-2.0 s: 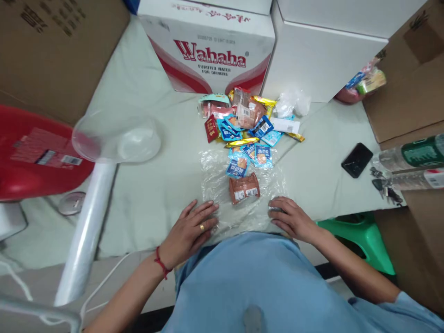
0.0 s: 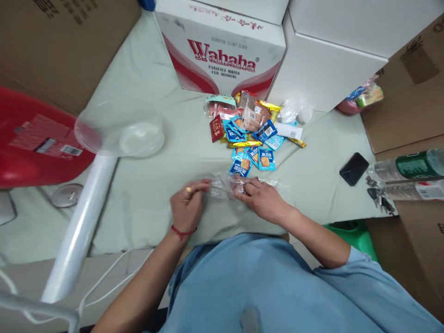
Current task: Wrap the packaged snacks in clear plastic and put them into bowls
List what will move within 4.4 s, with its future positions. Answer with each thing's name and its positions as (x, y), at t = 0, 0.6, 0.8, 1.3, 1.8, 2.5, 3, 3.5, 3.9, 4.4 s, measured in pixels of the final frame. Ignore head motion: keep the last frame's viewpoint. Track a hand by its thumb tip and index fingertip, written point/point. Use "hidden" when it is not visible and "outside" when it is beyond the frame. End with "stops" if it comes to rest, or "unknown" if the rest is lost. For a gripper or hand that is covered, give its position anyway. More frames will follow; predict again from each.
brown snack packet: (239, 188) (244, 185) (250, 185) (251, 187) (245, 187) (235, 186) (121, 113) (141, 134) (129, 136) (129, 136)
clear plastic wrap sheet: (232, 188) (250, 186) (259, 186) (258, 187) (249, 187) (235, 186) (121, 113) (141, 134) (129, 136) (129, 136)
clear plastic wrap sheet: (287, 111) (287, 111) (287, 111) (287, 111) (287, 111) (287, 111) (287, 111) (287, 111) (289, 116) (277, 147)
left hand: (202, 190)/(213, 186) (235, 183)/(233, 180) (252, 198)/(256, 183) (246, 200)/(256, 189) (236, 213)/(240, 212) (223, 189)/(214, 171) (100, 109)/(94, 95) (164, 131)/(132, 113) (214, 154)/(213, 149) (224, 212)/(225, 214)
right hand: (246, 198)/(231, 193) (251, 204)/(234, 194) (259, 213)/(246, 204) (269, 191)/(271, 193) (228, 191)/(224, 190) (242, 178)/(237, 174) (256, 178)/(251, 180) (285, 185)/(279, 188) (293, 117)/(291, 121) (282, 148)/(283, 149)

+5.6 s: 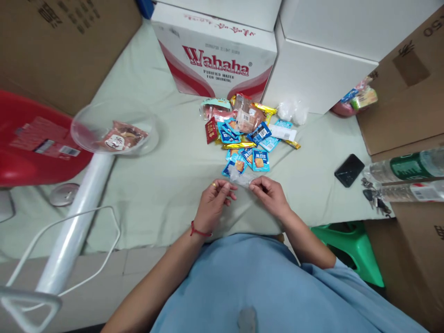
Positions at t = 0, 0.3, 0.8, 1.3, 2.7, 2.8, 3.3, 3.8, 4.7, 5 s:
clear plastic wrap sheet: (241, 177) (254, 169) (251, 173) (251, 177) (248, 181) (247, 185) (244, 176) (255, 166) (256, 173) (258, 168)
left hand: (232, 183)/(232, 189) (239, 186)/(237, 186) (244, 182)/(244, 182) (240, 182)/(240, 185) (233, 187)/(222, 178) (250, 195)/(241, 183) (231, 173)/(232, 178) (244, 169)/(240, 170) (248, 162)/(247, 168) (243, 158)/(240, 166)
right hand: (249, 186)/(249, 190) (248, 182)/(255, 185) (247, 186)/(245, 189) (254, 180)/(256, 186) (266, 174)/(268, 179) (261, 175)/(262, 179) (261, 184)/(260, 182) (269, 177)/(265, 173) (276, 165)/(266, 165) (281, 167)/(274, 161)

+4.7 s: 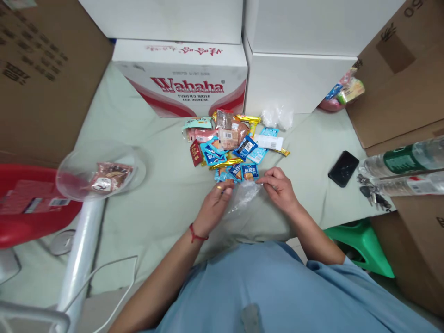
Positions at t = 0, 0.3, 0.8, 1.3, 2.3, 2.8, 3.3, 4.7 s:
clear plastic wrap sheet: (243, 195) (245, 190) (236, 198) (225, 204) (243, 212) (247, 213) (239, 210) (237, 213)
left hand: (232, 188)/(235, 188) (228, 182)/(228, 187) (207, 186)/(205, 194) (191, 187)/(192, 193) (222, 224)/(228, 213) (196, 231)/(203, 224) (214, 217)/(216, 200) (218, 217)/(219, 199)
right hand: (264, 181)/(254, 183) (269, 183)/(261, 178) (265, 198)/(260, 177) (254, 181)/(258, 183) (268, 220)/(259, 216) (269, 218)/(256, 208) unknown

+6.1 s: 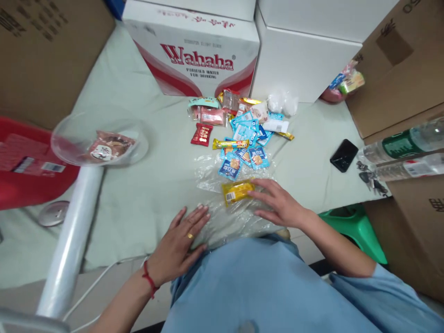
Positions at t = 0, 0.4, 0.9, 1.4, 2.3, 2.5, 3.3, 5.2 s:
clear plastic wrap sheet: (234, 202) (235, 190) (239, 186) (241, 188) (224, 185) (236, 186) (248, 185) (128, 158)
yellow snack packet: (238, 191) (239, 191) (239, 191) (240, 191) (232, 191) (235, 187) (238, 186) (135, 160)
left hand: (204, 242)/(211, 216) (198, 226)/(206, 224) (186, 181)/(183, 179) (224, 205)/(232, 192) (226, 186)/(201, 171) (232, 186)/(205, 166) (242, 207)/(248, 195) (125, 152)/(112, 143)
right hand: (254, 215)/(244, 197) (277, 214)/(271, 215) (264, 162)/(259, 158) (234, 161)/(231, 156) (235, 201)/(225, 199) (234, 203)/(231, 202) (266, 187)/(266, 174) (243, 173)/(241, 168)

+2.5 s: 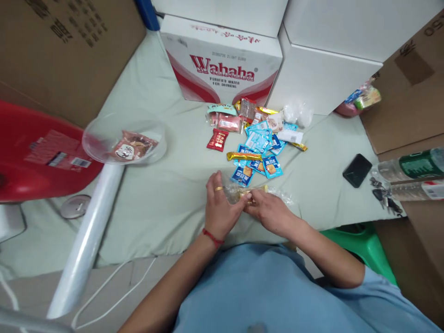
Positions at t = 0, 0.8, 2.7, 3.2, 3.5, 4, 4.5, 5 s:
clear plastic wrap sheet: (250, 193) (262, 193) (155, 159) (151, 146) (160, 140) stops
yellow snack packet: (248, 193) (251, 193) (160, 161) (151, 146) (160, 140) stops
clear plastic wrap sheet: (305, 116) (305, 116) (305, 116) (305, 116) (305, 116) (305, 116) (300, 118) (267, 163)
left hand: (246, 193)/(221, 171) (254, 215)/(261, 203) (153, 153)/(141, 143) (170, 137)/(145, 135) (175, 121)/(150, 118) (214, 201)/(215, 200) (211, 195)/(214, 195) (260, 167)/(249, 155)
right hand: (247, 210)/(242, 209) (278, 197)/(280, 183) (259, 181)/(257, 176) (284, 186)/(281, 186) (299, 174)/(295, 175) (305, 108)/(309, 107) (313, 116)/(312, 116) (273, 166)/(277, 168)

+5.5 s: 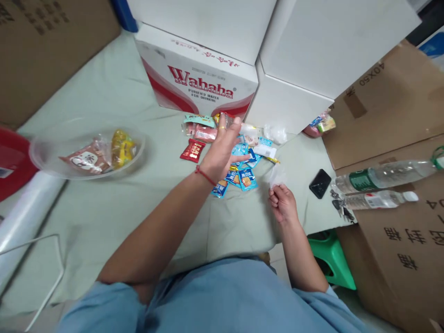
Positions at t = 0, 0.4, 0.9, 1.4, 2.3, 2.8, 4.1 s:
clear plastic wrap sheet: (276, 176) (255, 193) (231, 191) (227, 185) (243, 184) (239, 190) (249, 201)
left hand: (240, 126)/(236, 121) (249, 191)/(244, 193) (229, 187)/(220, 184) (233, 193)/(227, 193) (230, 190)/(227, 195) (226, 191)/(222, 193) (228, 191)/(222, 196)
right hand: (272, 186)/(276, 190) (259, 197)/(259, 200) (242, 202)/(241, 204) (234, 198)/(232, 197) (244, 186)/(247, 189) (255, 184)/(257, 190) (272, 191)/(273, 193)

